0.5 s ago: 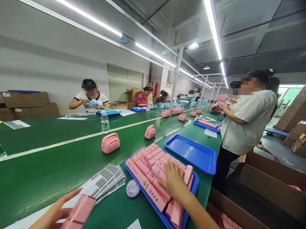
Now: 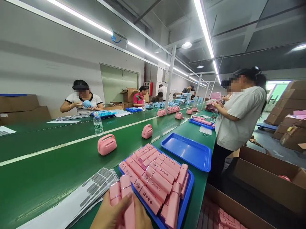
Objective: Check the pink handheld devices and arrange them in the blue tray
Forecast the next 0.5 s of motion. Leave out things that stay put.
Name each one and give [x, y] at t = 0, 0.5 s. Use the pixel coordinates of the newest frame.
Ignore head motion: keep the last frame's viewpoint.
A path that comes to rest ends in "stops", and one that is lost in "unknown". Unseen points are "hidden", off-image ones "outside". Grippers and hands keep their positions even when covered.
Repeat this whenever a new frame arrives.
pink handheld device: [128, 201] [161, 191]

